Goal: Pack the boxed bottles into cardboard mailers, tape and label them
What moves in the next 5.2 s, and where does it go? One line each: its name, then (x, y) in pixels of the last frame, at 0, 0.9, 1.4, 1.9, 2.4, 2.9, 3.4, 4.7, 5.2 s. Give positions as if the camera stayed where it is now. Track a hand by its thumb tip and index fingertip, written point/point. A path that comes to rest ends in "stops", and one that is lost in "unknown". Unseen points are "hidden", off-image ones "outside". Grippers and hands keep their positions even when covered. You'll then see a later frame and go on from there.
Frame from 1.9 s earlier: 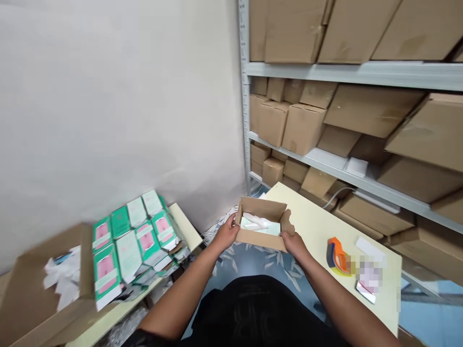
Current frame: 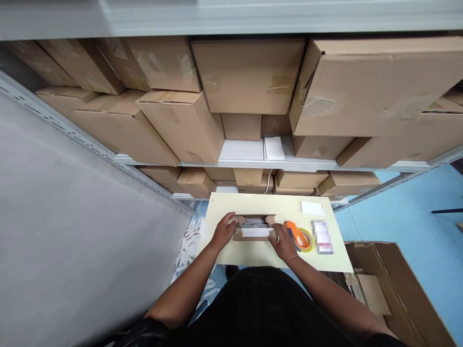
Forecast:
orange and blue tape dispenser: (298, 236) (298, 236) (298, 234) (281, 223) (258, 220) (256, 221) (254, 223) (268, 223) (300, 226)
left hand: (236, 219)/(236, 214) (241, 227)/(245, 219) (240, 228)/(248, 222) (246, 227)/(249, 224) (241, 213)/(243, 220) (243, 215)/(243, 220) (236, 217)/(238, 222) (248, 236)/(241, 218) (248, 235)/(241, 218)
right hand: (271, 235)/(272, 225) (279, 237)/(280, 233) (293, 242)/(296, 242) (276, 219)/(284, 228) (257, 217)/(269, 222) (254, 220)/(267, 224) (250, 218)/(263, 223) (264, 221)/(276, 223) (293, 221)/(306, 226)

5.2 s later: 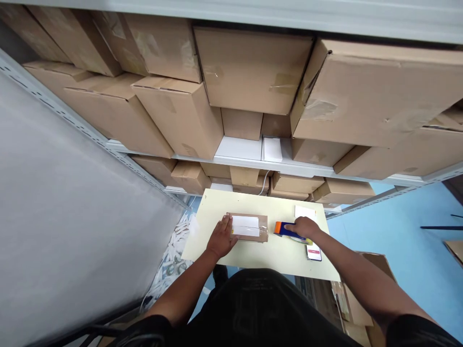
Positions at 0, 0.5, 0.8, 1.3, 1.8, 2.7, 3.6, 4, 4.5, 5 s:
small cardboard mailer box: (247, 227) (246, 226) (246, 227) (246, 228) (246, 224) (256, 212) (261, 214) (261, 214) (257, 222) (252, 221)
orange and blue tape dispenser: (291, 231) (289, 249) (286, 238) (286, 234) (286, 234) (287, 237) (293, 250) (296, 251) (295, 259) (273, 255)
left hand: (238, 236)/(232, 217) (237, 236)/(232, 217) (237, 236)/(231, 216) (231, 243)/(223, 223) (233, 224)/(233, 223) (269, 224)/(268, 225) (290, 233)/(284, 235) (287, 228)/(283, 236) (283, 219)/(281, 220) unknown
right hand: (284, 225)/(297, 231) (282, 237)/(290, 245) (291, 239)/(291, 246) (274, 247)/(276, 235) (262, 223)/(265, 227) (287, 246)/(287, 248) (295, 251)/(296, 264) (298, 252)/(302, 265) (296, 252)/(291, 264) (278, 246)/(270, 252)

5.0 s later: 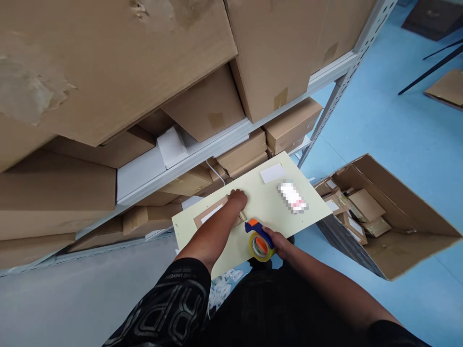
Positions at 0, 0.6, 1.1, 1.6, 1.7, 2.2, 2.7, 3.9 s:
small cardboard mailer box: (223, 225) (220, 226) (215, 226) (216, 222) (218, 220) (218, 224) (219, 219) (218, 212)
orange and blue tape dispenser: (260, 240) (253, 245) (239, 218) (256, 258) (251, 256) (251, 217) (257, 251) (245, 251)
right hand: (262, 226)/(260, 236) (261, 232)/(254, 236) (241, 204)/(237, 211) (260, 241)/(252, 250) (258, 240)/(251, 248) (250, 204)/(249, 211) (262, 233)/(253, 240) (252, 237)/(244, 244)

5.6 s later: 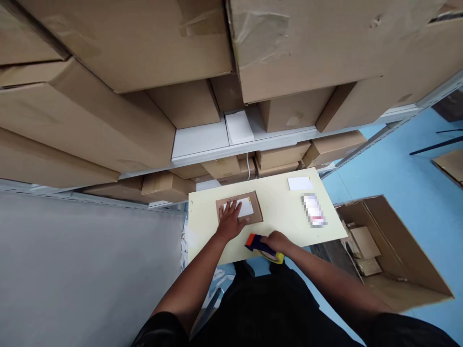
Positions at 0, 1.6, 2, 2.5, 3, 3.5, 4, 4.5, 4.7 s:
orange and blue tape dispenser: hidden (282, 218) (282, 218) (281, 213) (228, 163) (194, 142) (193, 133) stops
left hand: (246, 219)/(242, 204) (229, 238)/(226, 222) (231, 238)/(226, 223) (224, 259)/(219, 246) (216, 263)/(217, 251) (207, 272)/(209, 261) (220, 241)/(217, 229) (226, 236)/(223, 222) (226, 227)/(222, 212)

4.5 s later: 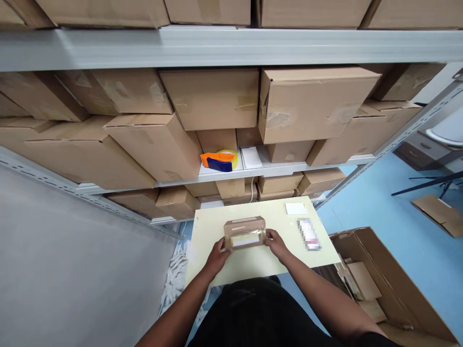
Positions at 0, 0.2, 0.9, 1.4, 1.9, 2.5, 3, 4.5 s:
small cardboard mailer box: (245, 233) (246, 224) (241, 222) stops
white shipping label: (295, 208) (295, 208) (295, 208) (295, 208) (295, 208) (288, 199) (289, 203) (277, 209)
left hand: (230, 250)/(228, 237) (231, 240)/(228, 228) (279, 223)/(280, 223) (290, 212)/(292, 211) (288, 209)/(289, 211) (287, 204)/(286, 200) (286, 200)/(286, 202) (275, 209)/(268, 204)
right hand: (266, 243)/(263, 234) (264, 233)/(262, 223) (289, 261)/(286, 260) (308, 249)/(302, 248) (307, 246)/(302, 246) (306, 236)/(303, 237) (299, 212)/(294, 206) (291, 209)/(285, 202)

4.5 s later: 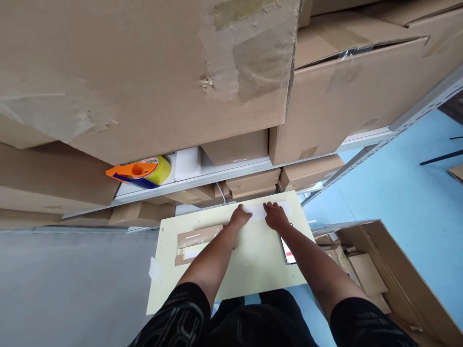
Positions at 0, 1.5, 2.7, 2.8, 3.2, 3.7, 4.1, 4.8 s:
white shipping label: (255, 211) (240, 216) (194, 264) (196, 263) (194, 268) (202, 244) (200, 250) (197, 256)
left hand: (250, 215)/(243, 207) (229, 215)/(229, 222) (165, 288)/(172, 288) (165, 290)/(172, 291) (160, 301)/(174, 293) (183, 268)/(187, 268) (185, 272)/(188, 274) (166, 293)/(175, 291)
right hand: (270, 214)/(264, 203) (263, 219)/(262, 209) (195, 285)/(202, 285) (193, 286)/(204, 279) (178, 297)/(171, 277) (268, 254)/(266, 243) (284, 251)/(280, 240) (182, 277)/(191, 275)

